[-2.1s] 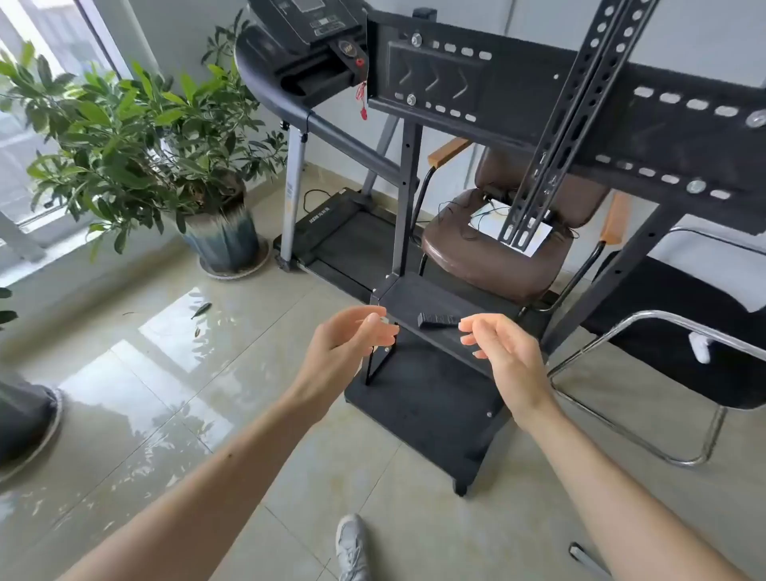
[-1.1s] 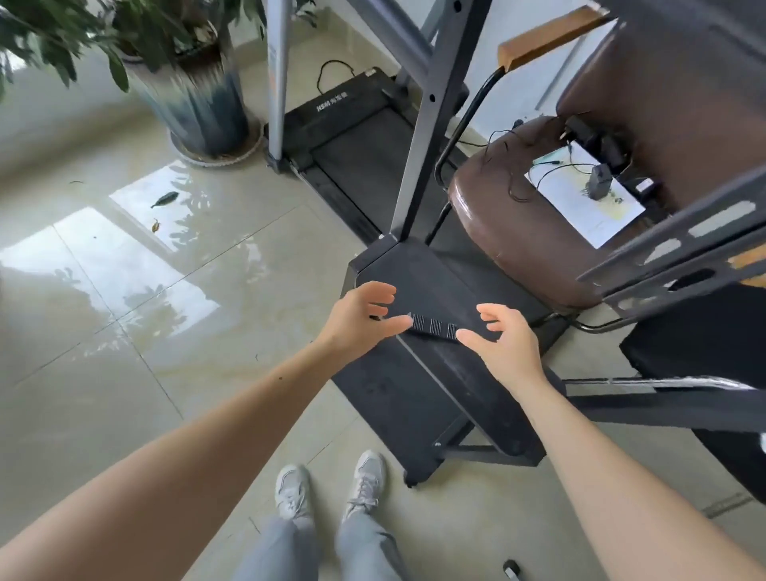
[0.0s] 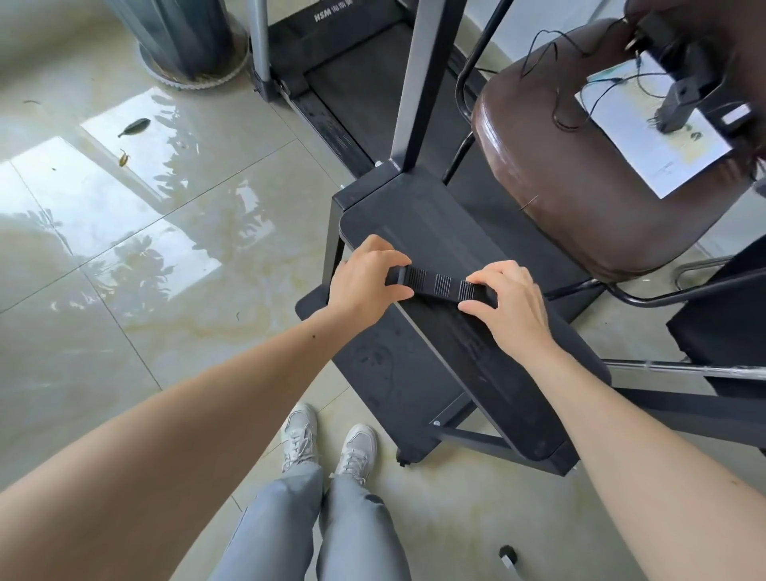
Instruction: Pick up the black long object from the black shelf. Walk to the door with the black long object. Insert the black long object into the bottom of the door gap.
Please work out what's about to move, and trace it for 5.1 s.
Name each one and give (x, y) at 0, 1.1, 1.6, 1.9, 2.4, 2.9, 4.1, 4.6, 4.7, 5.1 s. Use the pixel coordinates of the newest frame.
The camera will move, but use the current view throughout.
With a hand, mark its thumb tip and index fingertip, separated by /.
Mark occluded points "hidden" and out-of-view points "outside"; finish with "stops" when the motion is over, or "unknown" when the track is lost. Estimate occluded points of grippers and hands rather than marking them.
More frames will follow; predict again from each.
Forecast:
black ribbed door wedge: (440, 286) (42, 219) outside outside outside hidden hidden outside outside outside
left hand: (410, 290)/(408, 261) outside unknown
right hand: (464, 305)/(469, 284) (115, 224)/(114, 156) outside outside outside unknown

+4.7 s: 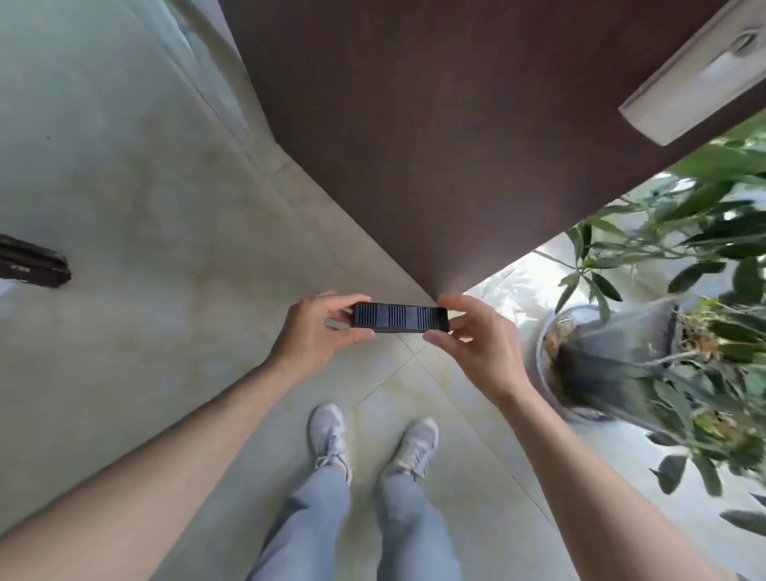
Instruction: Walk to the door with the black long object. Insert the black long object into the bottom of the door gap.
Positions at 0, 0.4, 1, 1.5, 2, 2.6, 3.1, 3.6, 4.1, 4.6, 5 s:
black ribbed door wedge: (401, 317) (400, 313) (396, 308) (396, 294) (406, 288) stops
left hand: (371, 337)/(373, 300) (382, 325)/(383, 304) (384, 316)/(385, 303) (390, 298)/(387, 288) (399, 294)/(396, 283) (405, 298)/(396, 280) (399, 298)/(395, 281) (399, 296)/(396, 282) (400, 299)/(397, 286) (404, 303)/(396, 292) (407, 306)/(397, 295)
right hand: (428, 334)/(437, 303) (418, 324)/(424, 305) (436, 318)/(458, 306) (444, 297)/(457, 288) stops

